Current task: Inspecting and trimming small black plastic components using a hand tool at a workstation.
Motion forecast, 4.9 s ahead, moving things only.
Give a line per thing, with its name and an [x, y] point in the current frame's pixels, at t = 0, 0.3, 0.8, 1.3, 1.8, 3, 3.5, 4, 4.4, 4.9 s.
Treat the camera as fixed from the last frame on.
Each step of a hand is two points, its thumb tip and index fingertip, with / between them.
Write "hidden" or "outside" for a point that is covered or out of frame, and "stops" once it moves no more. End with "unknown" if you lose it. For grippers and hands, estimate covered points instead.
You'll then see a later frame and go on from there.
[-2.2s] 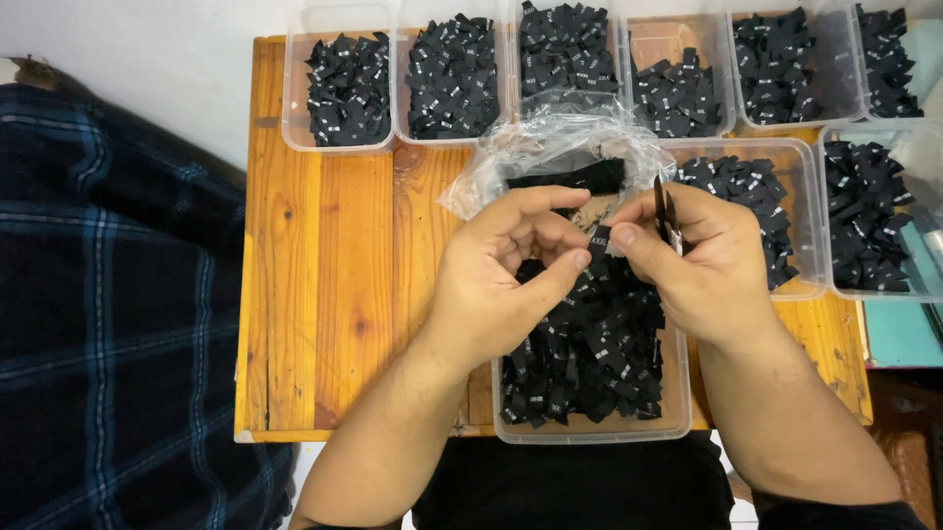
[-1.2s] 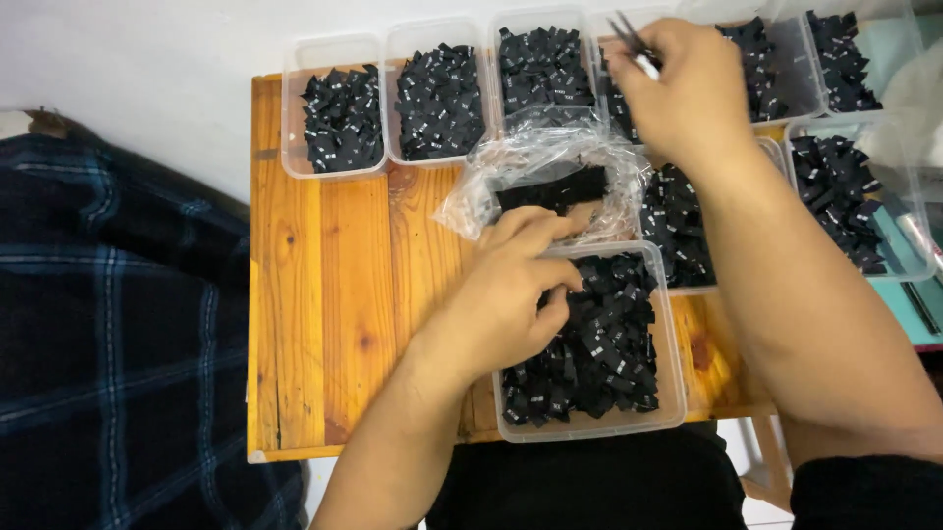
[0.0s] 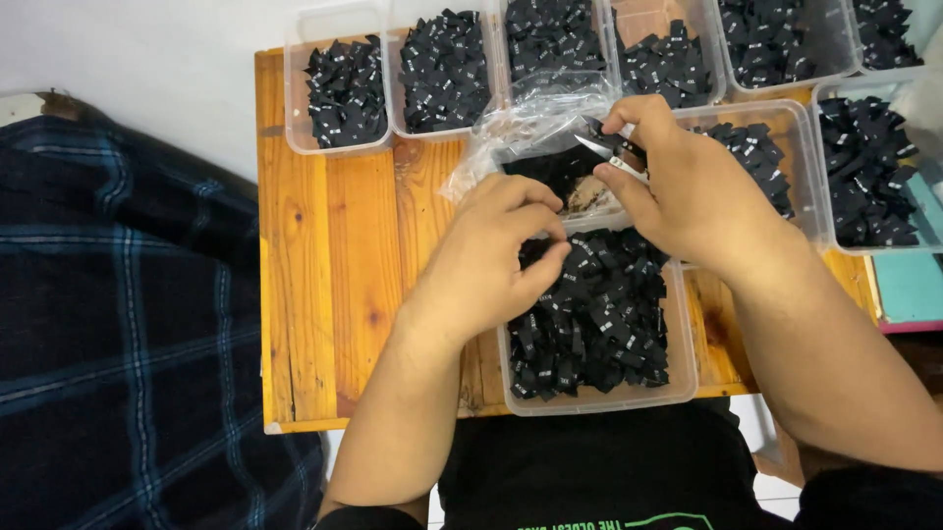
black-bladed thread snips: [619, 156] [620, 158] [634, 161] [656, 172] [654, 212] [650, 198] [657, 199] [647, 204] [601, 240] [580, 247]
small black label: hidden hidden hidden hidden [560, 215] [572, 207] [581, 218] [573, 218] [536, 219] [538, 222]
left hand: [565, 246]/[563, 243] [559, 240]/[561, 234] [570, 281]/[556, 262] [570, 246]/[569, 244] [565, 217]/[556, 176] [569, 220]/[563, 205] [578, 226]/[576, 214] [567, 222]/[565, 218] [534, 220]/[546, 233] [535, 222]/[550, 234]
right hand: [607, 175]/[618, 131] [602, 176]/[625, 111] [616, 173]/[646, 90] [627, 178]/[664, 99] [593, 227]/[602, 216] [584, 209]/[593, 208] [595, 214]/[601, 213] [590, 218]/[597, 216] [607, 249]/[575, 243] [582, 262]/[576, 256]

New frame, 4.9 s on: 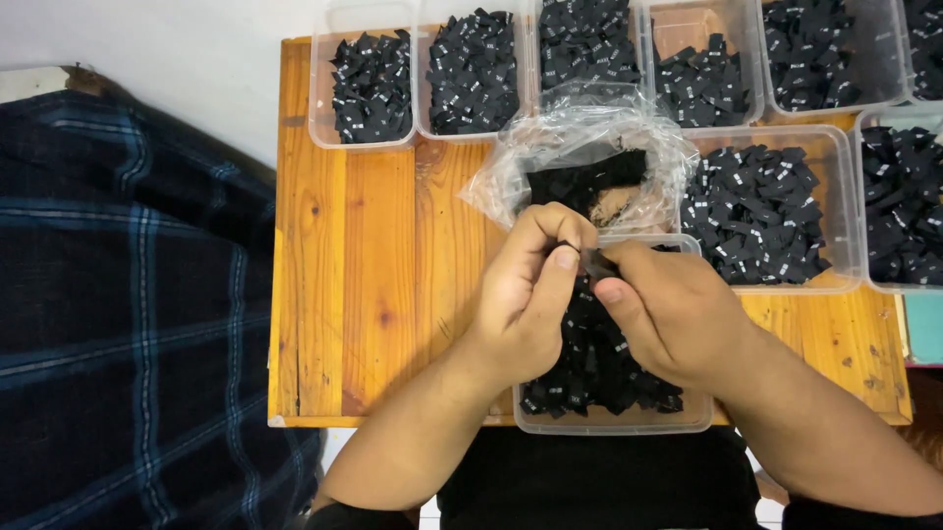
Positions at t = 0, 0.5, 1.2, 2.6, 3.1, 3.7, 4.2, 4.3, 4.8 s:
black-bladed thread snips: [604, 268] [605, 267] [604, 259] [693, 221] [681, 237] [688, 233] [684, 233] [687, 230] [627, 234]
small black label: [567, 244] [568, 248] [575, 245] [618, 231] [609, 240] [611, 244] [612, 245] [612, 246] [560, 218]
left hand: [565, 244]/[579, 257] [568, 249]/[579, 259] [568, 243]/[576, 252] [616, 257]/[600, 222] [605, 243]/[608, 226] [603, 251]/[606, 238] [609, 255]/[613, 238] [607, 255]/[610, 239] [568, 228]/[573, 202]
right hand: [606, 284]/[599, 276] [606, 281]/[602, 284] [612, 269]/[607, 270] [628, 236]/[630, 223] [621, 247]/[620, 236] [627, 242]/[630, 242] [624, 244]/[629, 245] [627, 241]/[632, 242] [627, 252]/[607, 261]

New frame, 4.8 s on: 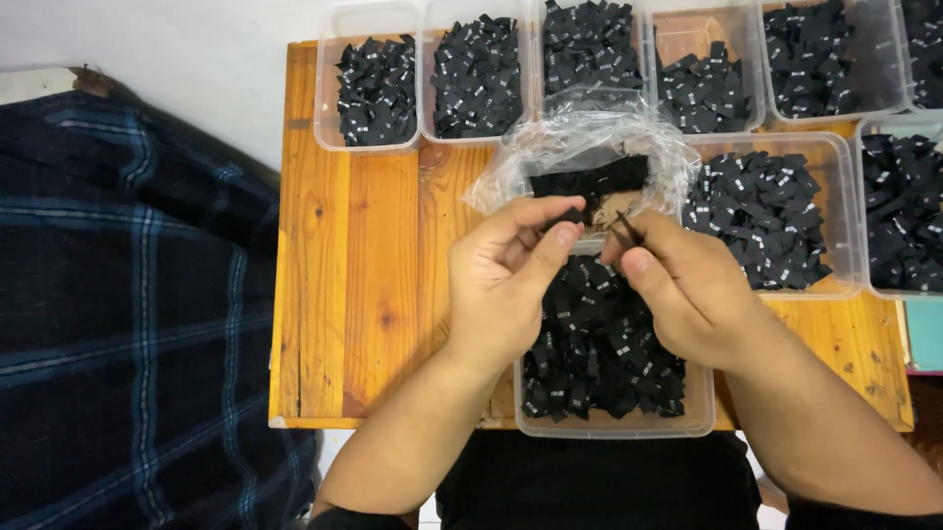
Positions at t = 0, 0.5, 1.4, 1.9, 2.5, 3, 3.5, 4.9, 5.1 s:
black-bladed thread snips: [631, 236] [609, 245] [607, 252] [609, 248] [609, 249] [609, 249] [609, 255] stops
small black label: [564, 219] [567, 225] [567, 233] [568, 232] [566, 232] [567, 231] [579, 247] stops
left hand: [573, 229]/[578, 204] [571, 227]/[571, 217] [570, 237]/[576, 228] [572, 237]/[574, 227] [572, 237]/[574, 226] [573, 237]/[576, 225] [584, 250]/[581, 244] stops
right hand: [631, 254]/[610, 262] [613, 252]/[603, 266] [603, 259]/[596, 260] [610, 254]/[600, 265] [605, 257]/[599, 263] stops

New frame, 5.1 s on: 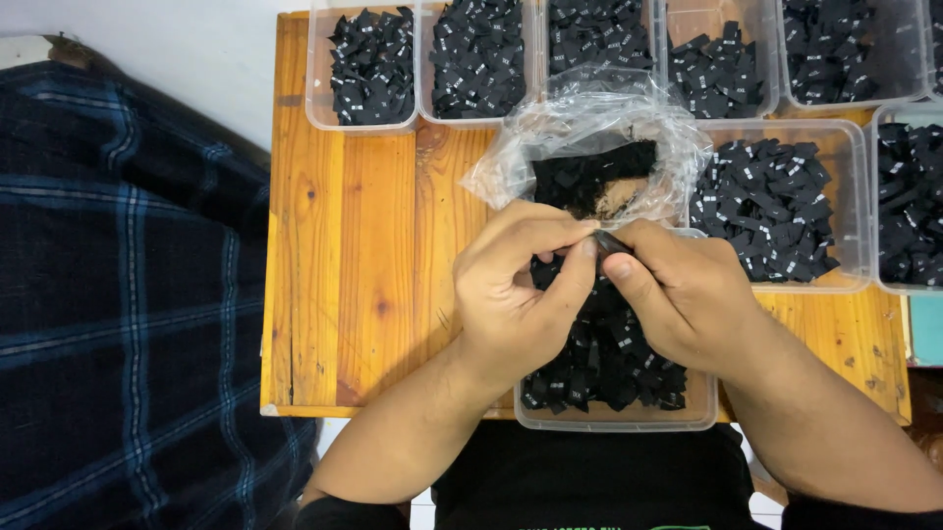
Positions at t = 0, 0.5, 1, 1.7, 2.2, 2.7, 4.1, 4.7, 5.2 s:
black-bladed thread snips: [613, 246] [672, 219] [719, 197] [902, 109] [679, 190] [712, 188] [638, 261] [677, 242] [709, 230]
small black label: [592, 236] [612, 225] [642, 217] [806, 79] [593, 196] hidden hidden hidden hidden
left hand: [591, 235]/[594, 229] [606, 240]/[611, 213] [585, 227]/[592, 191] [608, 293]/[608, 282] [575, 216]/[569, 172] [312, 108]/[267, 76] [550, 227]/[572, 234] [607, 239]/[627, 219] [596, 232]/[590, 219]
right hand: [614, 249]/[601, 261] [656, 233]/[635, 224] [668, 209]/[672, 219] [832, 82]/[838, 86] [624, 201]/[626, 199] [656, 185]/[657, 154] [640, 266]/[625, 247] [621, 253]/[615, 246] [633, 235]/[625, 222]

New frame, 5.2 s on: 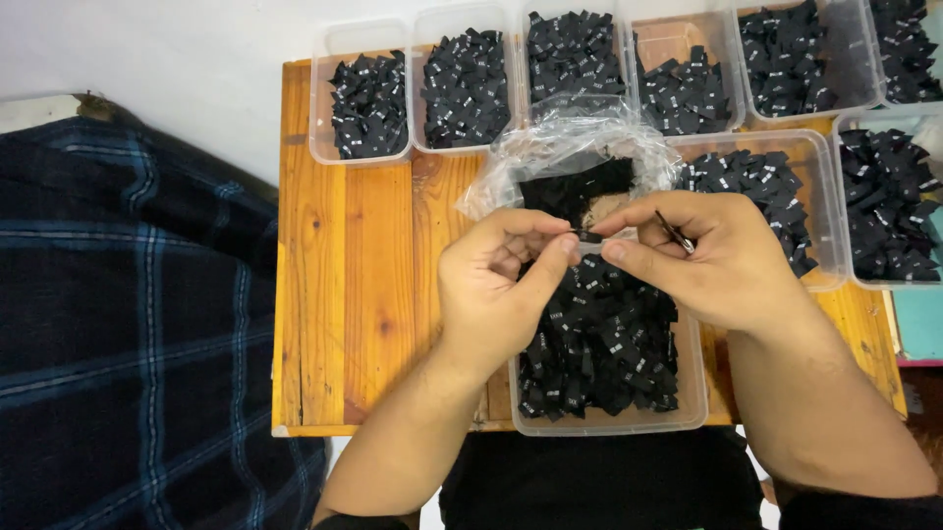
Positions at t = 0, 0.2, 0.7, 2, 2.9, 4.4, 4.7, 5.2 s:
black-bladed thread snips: [678, 236] [683, 229] [699, 220] [684, 228] [692, 221] [629, 240] stops
small black label: [588, 236] [596, 235] [616, 224] [600, 229] [606, 218] [570, 218] stops
left hand: [571, 242]/[564, 231] [582, 243]/[575, 229] [608, 230]/[617, 223] [593, 236]/[584, 207] [601, 230]/[598, 215] [571, 230]/[567, 214] stops
right hand: [609, 244]/[602, 233] [616, 237]/[618, 240] [632, 223]/[629, 227] [614, 228]/[617, 233] [625, 210]/[620, 205] [607, 249]/[611, 213] stops

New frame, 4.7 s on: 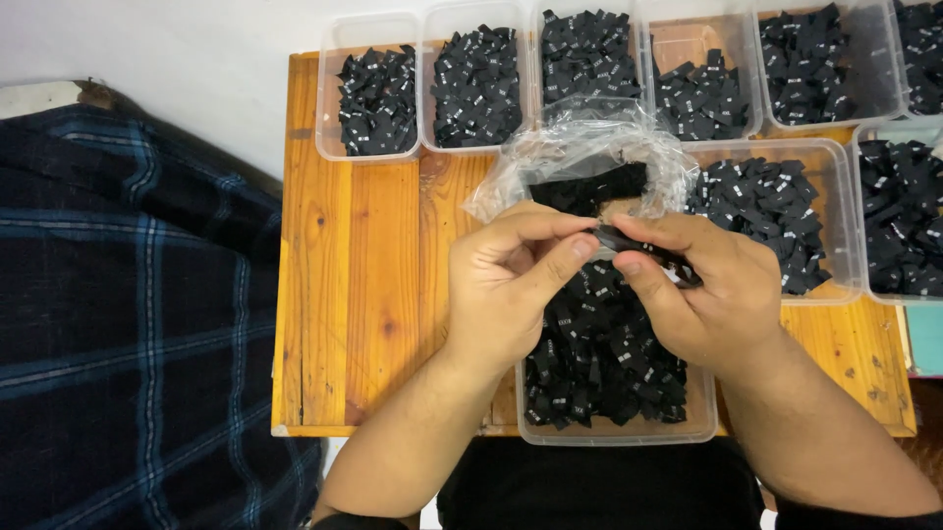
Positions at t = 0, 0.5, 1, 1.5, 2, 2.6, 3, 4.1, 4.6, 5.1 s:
black-bladed thread snips: [645, 250] [644, 251] [655, 249] [645, 250] [643, 250] [640, 247] [641, 242] [642, 215] [666, 237] [677, 231]
small black label: [589, 231] [590, 233] [585, 228] [588, 229] [589, 233] [592, 230] [590, 224] [552, 215] [564, 218] [592, 233]
left hand: [589, 244]/[586, 226] [589, 247]/[585, 230] [584, 243]/[579, 227] [588, 242]/[583, 233] [591, 246]/[586, 235] [589, 244]/[587, 234] [591, 244]/[583, 220] [549, 220]/[545, 204] [566, 227]/[563, 205] [572, 230]/[562, 226]
right hand: [620, 259]/[628, 220] [619, 259]/[630, 223] [635, 255]/[638, 222] [627, 254]/[623, 225] [626, 257]/[626, 225] [626, 248]/[620, 221] [628, 243]/[620, 218] [627, 222]/[621, 189] [612, 247]/[612, 228] [616, 243]/[608, 223]

